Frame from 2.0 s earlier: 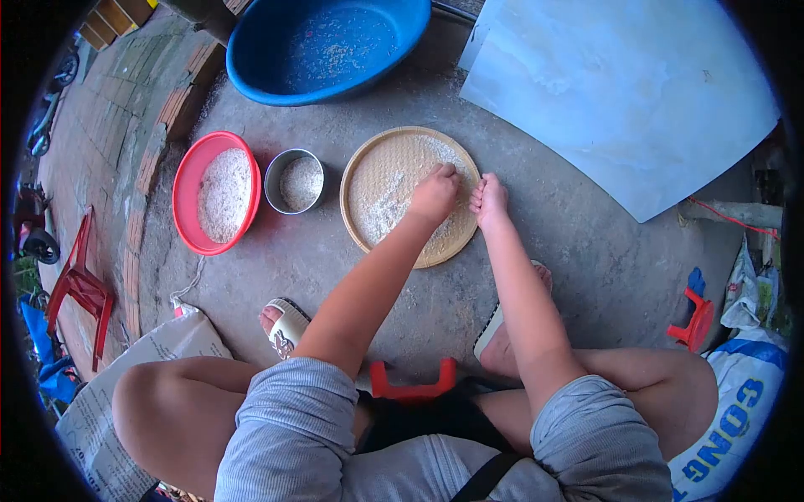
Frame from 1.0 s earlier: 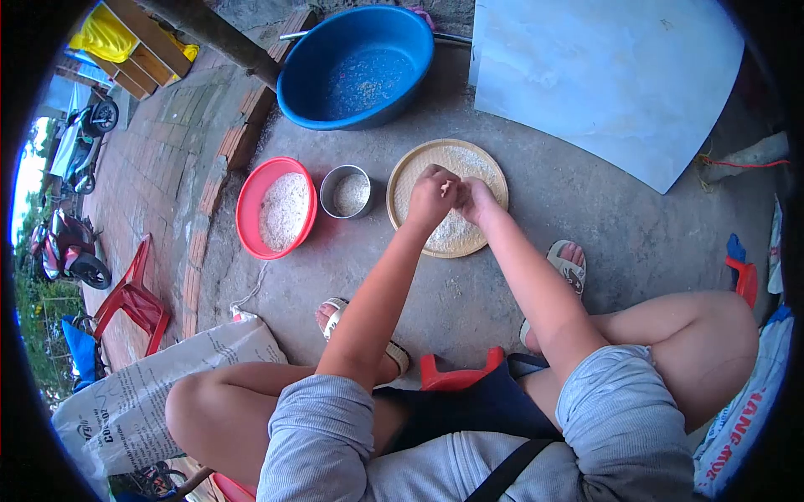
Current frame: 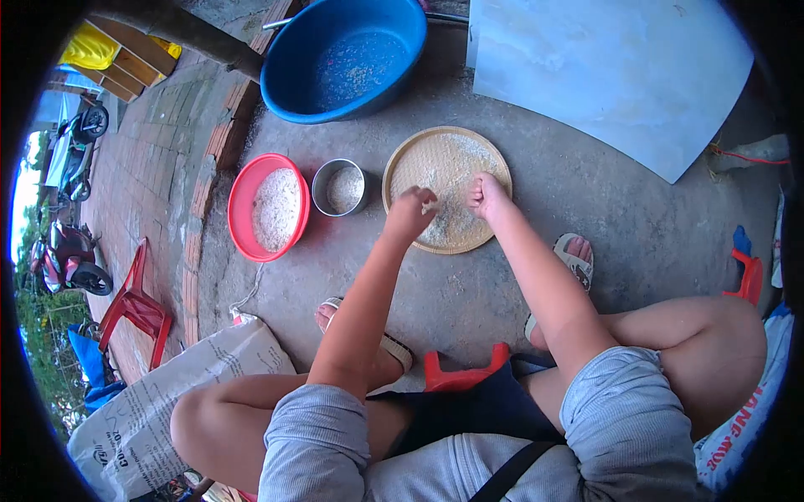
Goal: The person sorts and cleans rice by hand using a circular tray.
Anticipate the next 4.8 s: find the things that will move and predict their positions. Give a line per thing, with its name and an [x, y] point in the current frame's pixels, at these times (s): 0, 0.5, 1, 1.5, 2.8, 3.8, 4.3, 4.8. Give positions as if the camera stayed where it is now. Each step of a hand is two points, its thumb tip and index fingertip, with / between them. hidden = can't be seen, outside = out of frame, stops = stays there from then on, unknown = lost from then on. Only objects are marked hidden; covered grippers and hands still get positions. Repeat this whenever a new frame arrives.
left hand: [435, 210]/[433, 202] [451, 185]/[448, 175] [456, 212]/[458, 209] [399, 153]/[417, 152] [377, 168]/[391, 159] [411, 159]/[410, 146] [462, 189]/[462, 174] [458, 214]/[462, 207]
right hand: [474, 174]/[480, 183] [449, 169]/[445, 179] [481, 156]/[484, 167] [441, 144]/[426, 150] [429, 182]/[418, 164] [463, 176]/[461, 152] [475, 171]/[474, 147] [476, 169]/[474, 154]

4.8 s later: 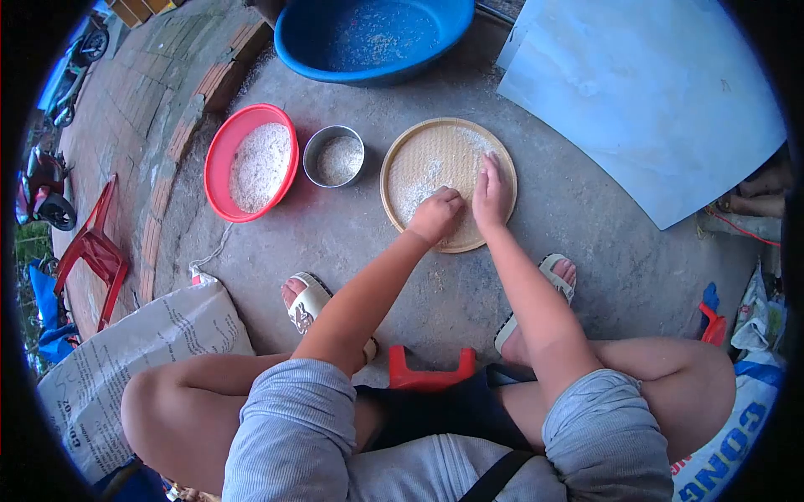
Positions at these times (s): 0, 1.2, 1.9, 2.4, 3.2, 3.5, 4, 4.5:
left hand: [457, 212]/[462, 205] [465, 174]/[472, 164] [444, 163]/[436, 157] [443, 185]/[444, 181] [483, 182]/[482, 173] [474, 225]/[480, 211] [486, 171]/[486, 166] [427, 132]/[455, 127]
right hand: [486, 170]/[488, 155] [498, 180]/[476, 178] [496, 179]/[474, 179] [513, 160]/[514, 178] [484, 165]/[478, 172] [503, 171]/[507, 184] [492, 167]/[478, 166] [426, 146]/[414, 140]

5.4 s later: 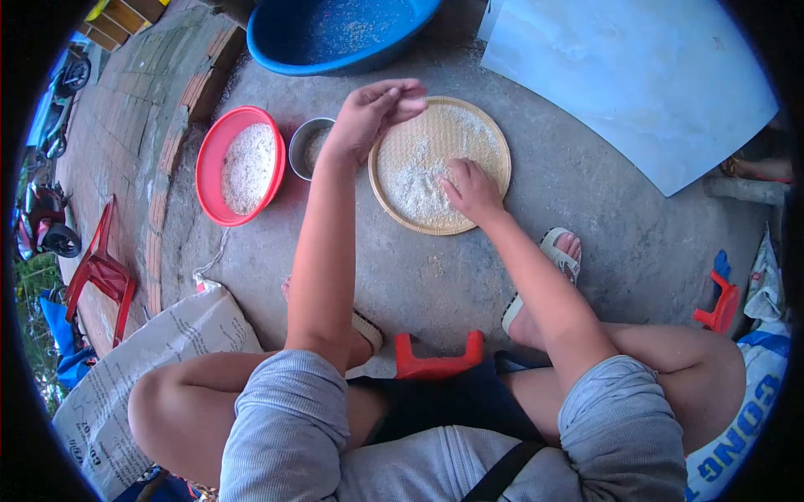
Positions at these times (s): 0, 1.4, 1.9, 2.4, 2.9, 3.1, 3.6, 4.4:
left hand: [395, 86]/[414, 85] [400, 146]/[421, 151] [381, 147]/[401, 149] [389, 145]/[412, 144] [405, 141]/[426, 141] [406, 141]/[428, 142] [406, 141]/[427, 144] [400, 145]/[420, 146]
right hand: [446, 182]/[453, 163] [434, 154]/[436, 150] [436, 181]/[423, 165] [442, 166]/[439, 159] [466, 169]/[460, 157] [460, 175]/[455, 170] [437, 155]/[428, 150] [412, 150]/[408, 148]

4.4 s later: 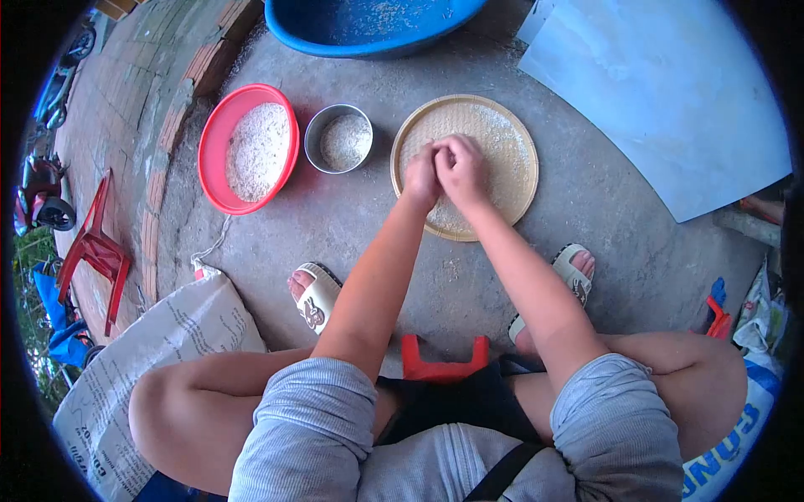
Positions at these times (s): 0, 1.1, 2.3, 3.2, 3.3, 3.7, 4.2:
round woven bamboo tray: [465, 167] [465, 167] [465, 167] [466, 170] [467, 175] [462, 196] [462, 196]
left hand: [427, 143]/[447, 146] [421, 143]/[448, 139] [421, 142]/[447, 139] [394, 169]/[382, 164] [403, 185]/[385, 175] [435, 200]/[427, 175] [442, 228]/[443, 221]
right hand: [443, 152]/[439, 150] [462, 133]/[458, 129] [438, 157]/[431, 150] [532, 184]/[545, 157] [533, 178]/[543, 160] [519, 188]/[532, 174] [463, 188]/[460, 173]

